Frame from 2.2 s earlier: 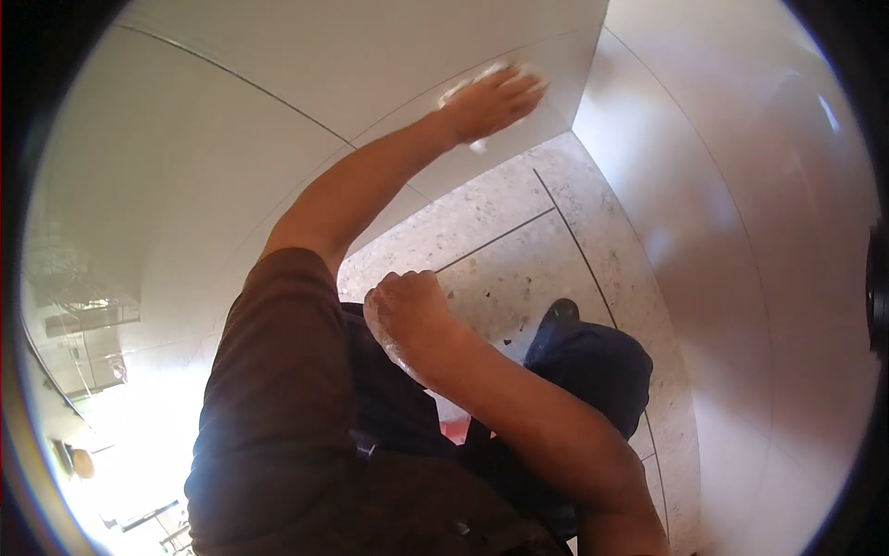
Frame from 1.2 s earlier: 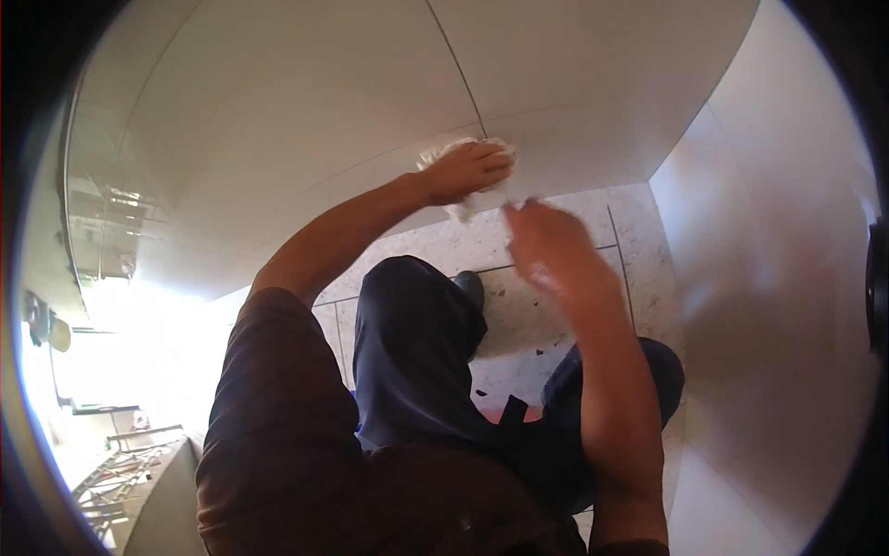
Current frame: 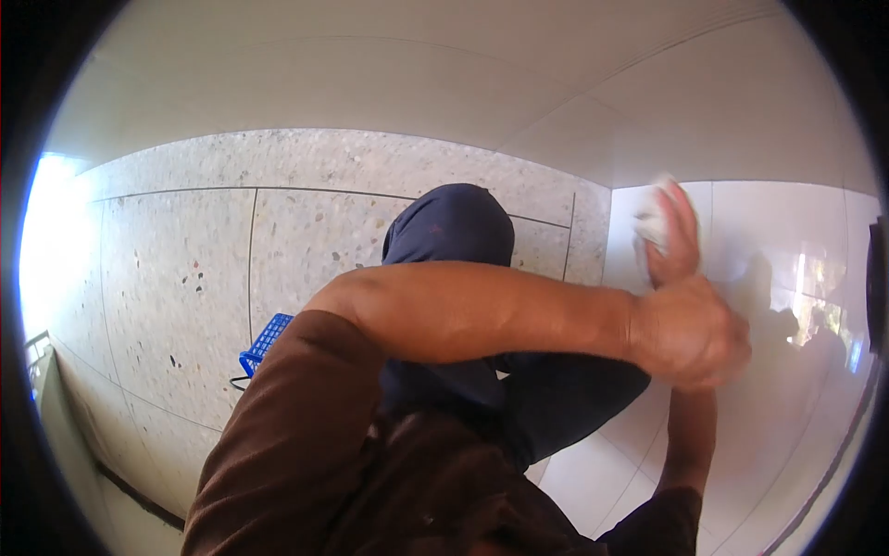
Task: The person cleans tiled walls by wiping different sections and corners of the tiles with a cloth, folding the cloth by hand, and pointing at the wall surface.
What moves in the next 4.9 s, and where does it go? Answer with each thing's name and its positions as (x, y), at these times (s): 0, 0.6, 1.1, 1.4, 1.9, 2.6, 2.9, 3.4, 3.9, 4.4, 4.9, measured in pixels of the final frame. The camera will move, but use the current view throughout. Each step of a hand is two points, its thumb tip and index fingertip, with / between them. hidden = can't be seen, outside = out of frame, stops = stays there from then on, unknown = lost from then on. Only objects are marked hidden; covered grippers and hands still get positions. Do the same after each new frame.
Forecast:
white cleaning cloth: (653, 222) (586, 152) (562, 110) (811, 305) (815, 388) (834, 387) (749, 532) (752, 520) (792, 373) (767, 224) (812, 231)
left hand: (720, 369)/(711, 355) (712, 330)/(721, 302) (724, 298)/(717, 295) (722, 297)/(713, 293) (699, 333)/(693, 328) (693, 295)/(684, 289) (683, 294)/(677, 288) (684, 285)/(677, 278) (654, 322)/(646, 309) (620, 304)/(618, 303) (605, 300)/(602, 298)
right hand: (650, 227)/(660, 193) (571, 170)/(557, 156) (536, 135)/(527, 118) (788, 297)/(794, 270) (807, 383)/(835, 377) (820, 389)/(844, 377) (738, 528)/(760, 535) (745, 515)/(761, 530) (786, 370)/(794, 349) (741, 210)/(757, 186) (812, 239)/(819, 213)

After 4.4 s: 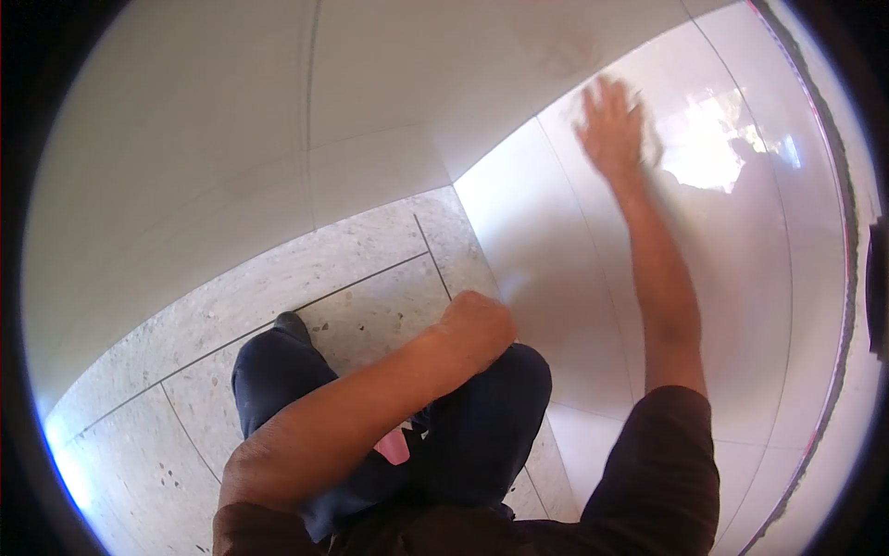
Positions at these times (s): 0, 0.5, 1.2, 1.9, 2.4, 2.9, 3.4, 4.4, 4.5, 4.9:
white cleaning cloth: (622, 122) (683, 96) (648, 222) (615, 223) (550, 151) (714, 208) (650, 301) (745, 344) (789, 354) (638, 370)
left hand: (482, 336)/(482, 334) (464, 342)/(460, 340) (465, 342)/(464, 337) (475, 341)/(473, 338) (463, 347)/(459, 343) (461, 338)/(460, 332) (445, 326)/(441, 310) (443, 337)/(443, 311) (445, 337)/(445, 310) (440, 329)/(444, 304)
right hand: (583, 128)/(588, 89) (687, 104)/(680, 69) (643, 235)/(630, 211) (605, 232)/(588, 210) (538, 152)/(526, 132) (708, 218)/(698, 183) (633, 307)/(618, 287) (743, 358)/(747, 331) (783, 358)/(811, 342) (624, 376)/(617, 360)

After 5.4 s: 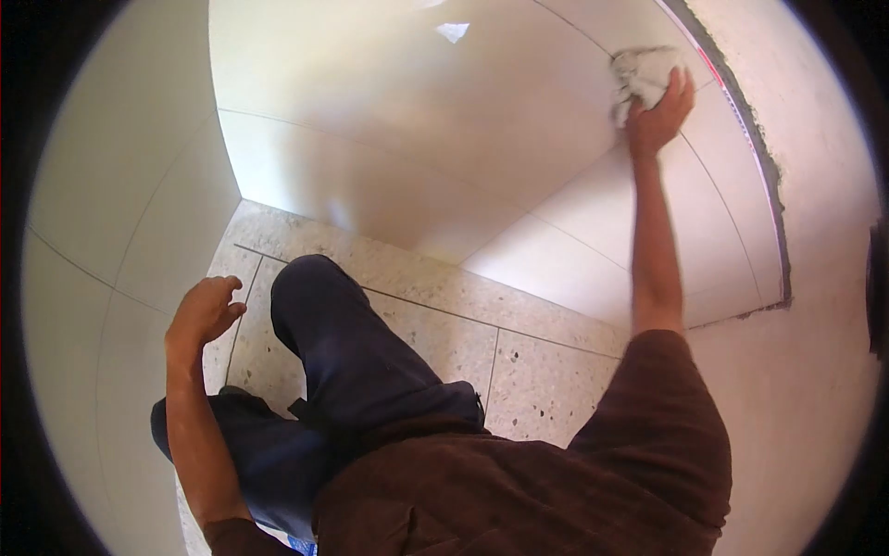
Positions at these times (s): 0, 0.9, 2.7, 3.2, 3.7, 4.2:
white cleaning cloth: (643, 81) (704, 157) (193, 92) (250, 162) (273, 204) (344, 215)
left hand: (240, 308)/(235, 289) (235, 318)/(230, 297) (252, 302)/(254, 302) (223, 339)/(220, 330) (209, 338)/(204, 333) (217, 343)/(211, 336)
right hand: (637, 89)/(672, 68) (708, 160)/(739, 168) (207, 70)/(195, 58) (249, 153)/(232, 156) (267, 201)/(261, 203) (353, 227)/(341, 225)

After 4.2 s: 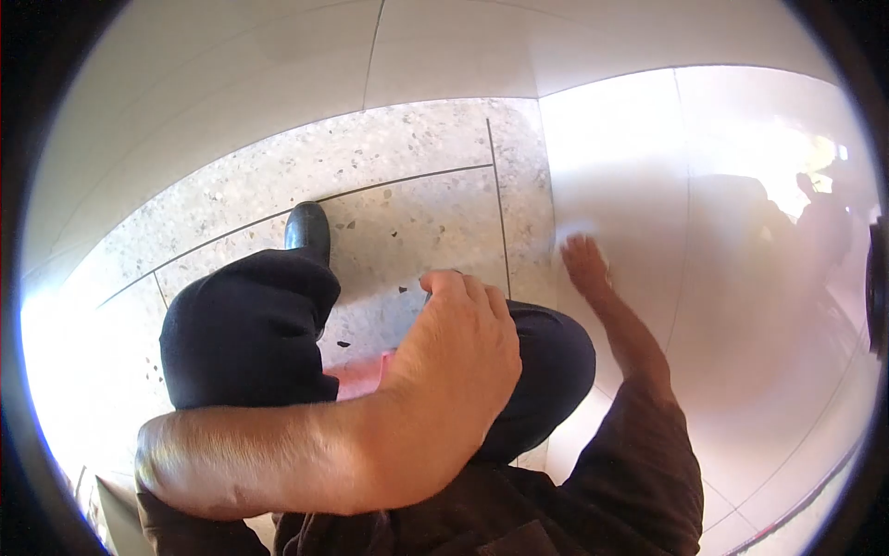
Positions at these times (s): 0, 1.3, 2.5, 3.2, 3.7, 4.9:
white cleaning cloth: (578, 245) (543, 167) (538, 165) (567, 244) (611, 386) (781, 495)
left hand: (464, 344)/(462, 318) (474, 342)/(467, 314) (468, 343)/(463, 316) (471, 345)/(468, 321) (462, 388)/(467, 358) (648, 503)/(663, 438)
right hand: (569, 261)/(565, 245) (554, 157)/(570, 125) (551, 154)/(567, 131) (564, 238)/(566, 227) (594, 359)/(594, 349) (764, 499)/(781, 500)

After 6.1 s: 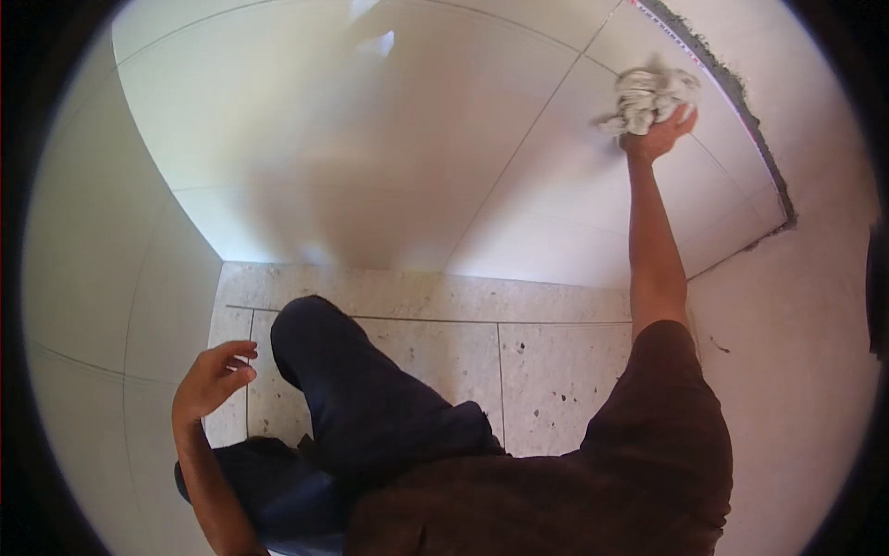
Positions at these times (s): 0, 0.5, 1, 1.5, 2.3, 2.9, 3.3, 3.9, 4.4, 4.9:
white cleaning cloth: (647, 100) (596, 82) (528, 161) (536, 201) (415, 255) (475, 273) (427, 278) (436, 283) stops
left hand: (256, 372)/(254, 347) (268, 339)/(271, 319) (262, 348)/(264, 328) (275, 368)/(274, 342) (274, 374)/(274, 347) (272, 373)/(265, 349) (262, 373)/(257, 345) stops
right hand: (641, 99)/(679, 97) (599, 73)/(631, 52) (542, 163)/(544, 135) (502, 206)/(525, 195) (404, 257)/(397, 260) (469, 260)/(464, 261) (424, 274)/(429, 265) (443, 269)/(462, 263) (448, 267)/(462, 263) (455, 265)/(456, 263)

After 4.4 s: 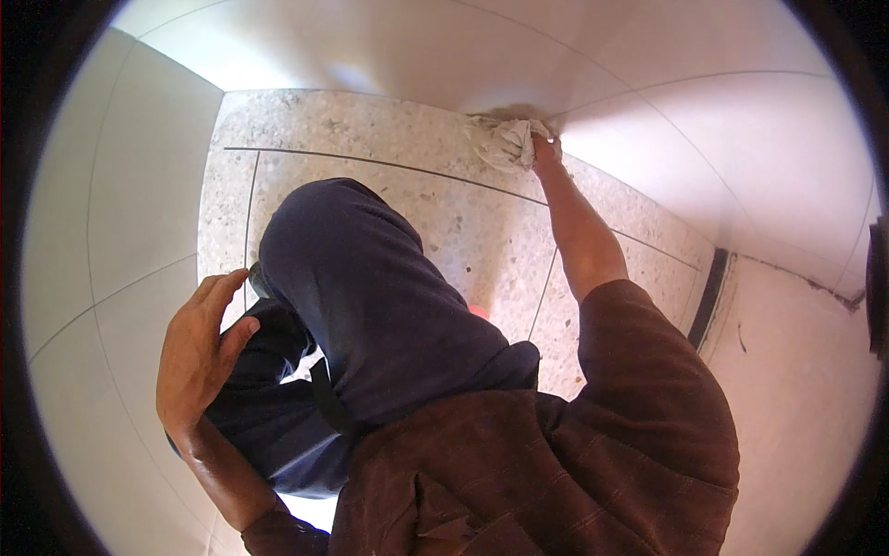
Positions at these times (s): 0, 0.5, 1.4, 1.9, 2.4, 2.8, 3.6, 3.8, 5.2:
white cleaning cloth: (511, 143) (512, 143) outside (103, 492) (131, 441) (123, 489) (109, 475) (106, 476) (119, 498)
left hand: (250, 322)/(243, 273) (252, 321)/(245, 269) (210, 306)/(138, 218) unknown
right hand: (530, 129)/(545, 128) (539, 129)/(539, 126) outside (109, 365)/(103, 330) (110, 330)/(108, 321) (111, 349)/(107, 341) (126, 380)/(124, 375) (131, 393)/(129, 390) (133, 395)/(129, 392)

